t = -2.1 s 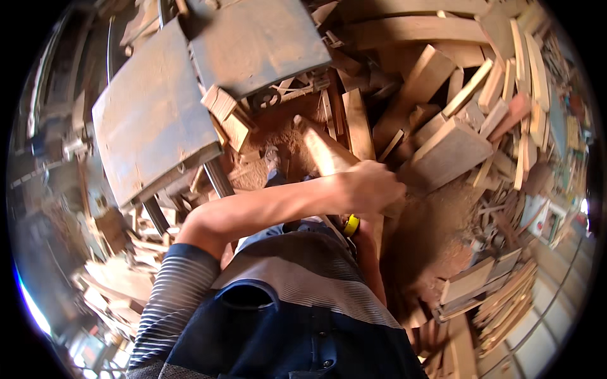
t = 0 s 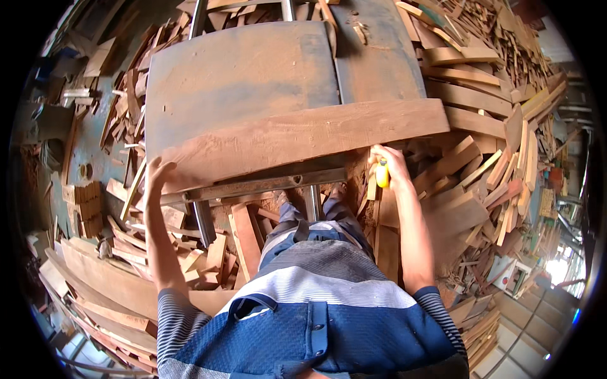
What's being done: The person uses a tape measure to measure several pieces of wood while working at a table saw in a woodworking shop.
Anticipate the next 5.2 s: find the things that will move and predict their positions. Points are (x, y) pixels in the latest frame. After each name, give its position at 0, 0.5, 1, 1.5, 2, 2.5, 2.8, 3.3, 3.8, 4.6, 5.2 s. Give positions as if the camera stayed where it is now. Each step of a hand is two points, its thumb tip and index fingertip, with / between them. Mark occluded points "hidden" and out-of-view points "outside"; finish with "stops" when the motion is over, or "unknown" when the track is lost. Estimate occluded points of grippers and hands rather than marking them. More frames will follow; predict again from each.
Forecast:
yellow tape measure: (382, 174) (321, 197) (325, 209) (254, 220) (149, 191) (158, 191) (161, 194) (207, 220) (314, 222) (359, 206) (390, 222)
left hand: (167, 165)/(159, 160) (321, 167)/(331, 166) (329, 195)/(325, 180) (269, 211)/(268, 209) (151, 185)/(143, 196) (163, 177)/(158, 181) (164, 180)/(160, 183) (220, 196)/(218, 199) (332, 203)/(325, 204) (355, 181)/(356, 172) (291, 130)/(281, 114)
right hand: (375, 147)/(371, 151) (325, 176)/(314, 167) (334, 194)/(330, 188) (441, 151)/(443, 146) (452, 120)/(453, 118) (453, 121)/(454, 119) (452, 119)/(452, 117) (467, 134)/(466, 130) (363, 187)/(361, 182) (360, 187)/(350, 176) (399, 208)/(386, 206)

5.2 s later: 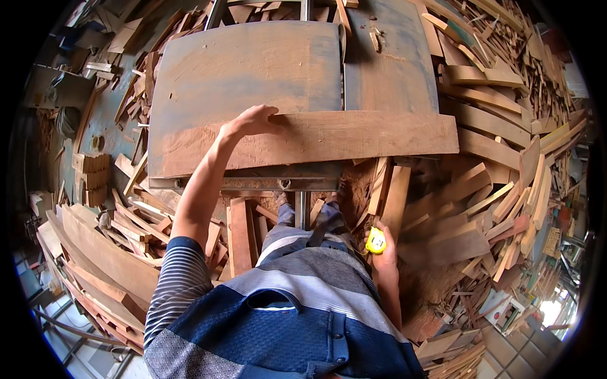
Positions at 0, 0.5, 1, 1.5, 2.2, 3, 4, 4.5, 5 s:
long reddish-brown wooden plank: (308, 136) (315, 140) (305, 155) (309, 169) (299, 175) (302, 174) (317, 173) (316, 170) (313, 168)
yellow tape measure: (377, 241) (377, 239) (377, 238) (378, 237) (396, 223) (399, 215) (393, 214) stops
left hand: (282, 134)/(275, 116) (289, 140)/(286, 124) (293, 164)/(293, 142) (281, 180)/(285, 164) (287, 191)/(288, 185) (298, 215)/(303, 206) (293, 222)/(293, 217) (277, 203)/(278, 188) (256, 189)/(264, 174)
right hand: (388, 227)/(376, 223) (355, 270)/(355, 270) (360, 253)/(358, 254) (386, 226)/(382, 224) (411, 215)/(402, 205) (412, 205)/(400, 201) (405, 204)/(395, 200) stops

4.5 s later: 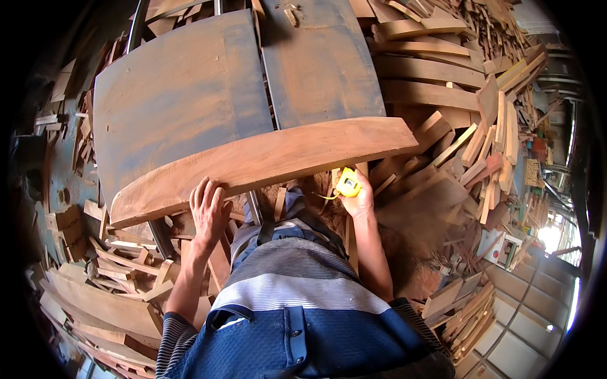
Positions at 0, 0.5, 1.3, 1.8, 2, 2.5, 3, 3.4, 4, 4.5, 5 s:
long reddish-brown wooden plank: (266, 159) (259, 160) (254, 111) (240, 113) (228, 119) (222, 139) (223, 140) (252, 132) (280, 139) (260, 32) (124, 79)
yellow tape measure: (348, 183) (350, 182) (355, 228) (344, 240) (349, 234) (351, 202) (335, 150) (307, 155) (296, 172) (378, 102) (327, 169)
grey metal sliding saw table: (183, 102) (183, 102) (183, 102) (178, 109) (179, 110) (176, 129) (179, 129) (184, 124) (180, 128) stops
left hand: (226, 203)/(222, 188) (203, 195)/(206, 179) (212, 118)/(204, 102) (248, 136)/(247, 98) (255, 136)/(257, 100) (259, 151)/(260, 118) (261, 153)/(260, 118) (256, 129)/(242, 113) (275, 153)/(263, 139) (254, 23)/(230, 4) (40, 112)/(48, 88)
right hand: (358, 170)/(347, 168) (360, 169)/(348, 166) (358, 220)/(357, 213) (343, 240)/(345, 238) (350, 221)/(345, 224) (352, 188)/(347, 187) (337, 131)/(332, 134) (308, 137)/(301, 142) (295, 157)/(287, 158) (391, 99)/(381, 48) (332, 148)/(325, 143)

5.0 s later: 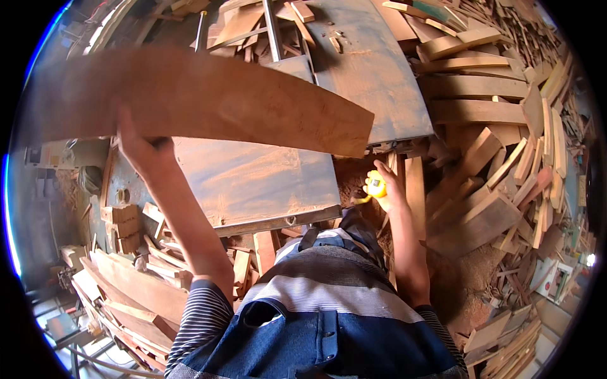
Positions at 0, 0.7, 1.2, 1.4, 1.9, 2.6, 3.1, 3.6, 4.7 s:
long reddish-brown wooden plank: (194, 95) (285, 183) (289, 188) (287, 185) (302, 196) (308, 211) (307, 201) stops
yellow tape measure: (376, 185) (392, 198) (384, 199) (384, 199) (408, 209) (407, 230) (339, 221) (334, 226) (448, 177)
grey metal sliding saw table: (254, 152) (254, 152) (254, 152) (254, 152) (213, 163) (246, 148) stops
left hand: (122, 107)/(127, 92) (240, 188)/(244, 191) (249, 197)/(234, 176) (266, 190)/(255, 165) (292, 203)/(284, 182) (278, 235)/(279, 205) (327, 216)/(335, 215) (311, 219)/(311, 218) (169, 220)/(166, 220)
right hand: (380, 164)/(375, 161) (402, 174)/(389, 179) (391, 178)/(380, 180) (391, 178)/(381, 179) (415, 187)/(405, 188) (415, 211)/(407, 216) (326, 217)/(333, 196) (321, 224)/(323, 210) (442, 172)/(444, 171)

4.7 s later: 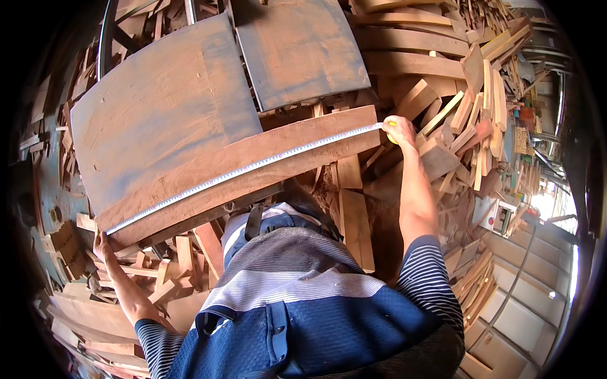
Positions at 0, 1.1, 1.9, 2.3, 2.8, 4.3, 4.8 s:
yellow tape measure: (393, 132) (325, 147) (290, 148) (278, 152) (280, 150) (294, 185) (307, 204)
right hand: (384, 126)/(385, 125) (303, 146)/(305, 142) (263, 141)/(269, 139) (254, 144)/(258, 142) (253, 143)/(260, 141) (264, 176)/(274, 181) (272, 202)/(273, 202)

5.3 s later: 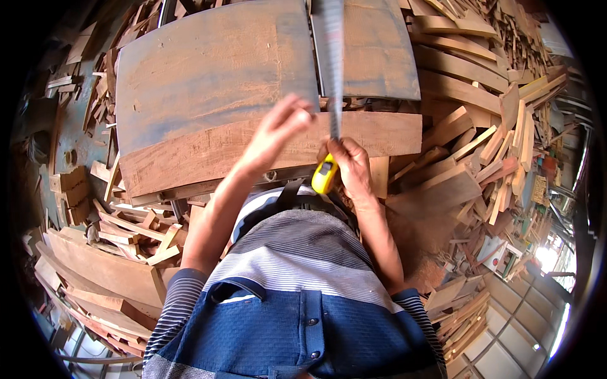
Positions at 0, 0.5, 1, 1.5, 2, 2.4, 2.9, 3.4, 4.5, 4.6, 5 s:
long reddish-brown wooden plank: (273, 144) (273, 144) (273, 144) (273, 144) (273, 144) (273, 144) (273, 144) (275, 148) (282, 146) (281, 146) (288, 147)
yellow tape measure: (325, 174) (280, 170) (238, 166) (242, 166) (293, 183) (319, 175) (206, 87) (200, 100) stops
left hand: (302, 116)/(298, 99) (297, 160)/(294, 159) (253, 145)/(247, 149) (255, 144)/(248, 149) (311, 160)/(302, 162) (332, 150)/(323, 141) (206, 70)/(195, 71) (123, 165)/(113, 172) (273, 177)/(265, 136) (274, 180)/(276, 134) (266, 170)/(272, 136)
right hand: (333, 143)/(323, 146) (359, 137)/(354, 139) (354, 128)/(349, 136) (352, 128)/(348, 136) (358, 152)/(350, 153) (334, 160)/(323, 157) (369, 157)/(362, 161) (359, 148)/(349, 148) (398, 152)/(385, 151) stops

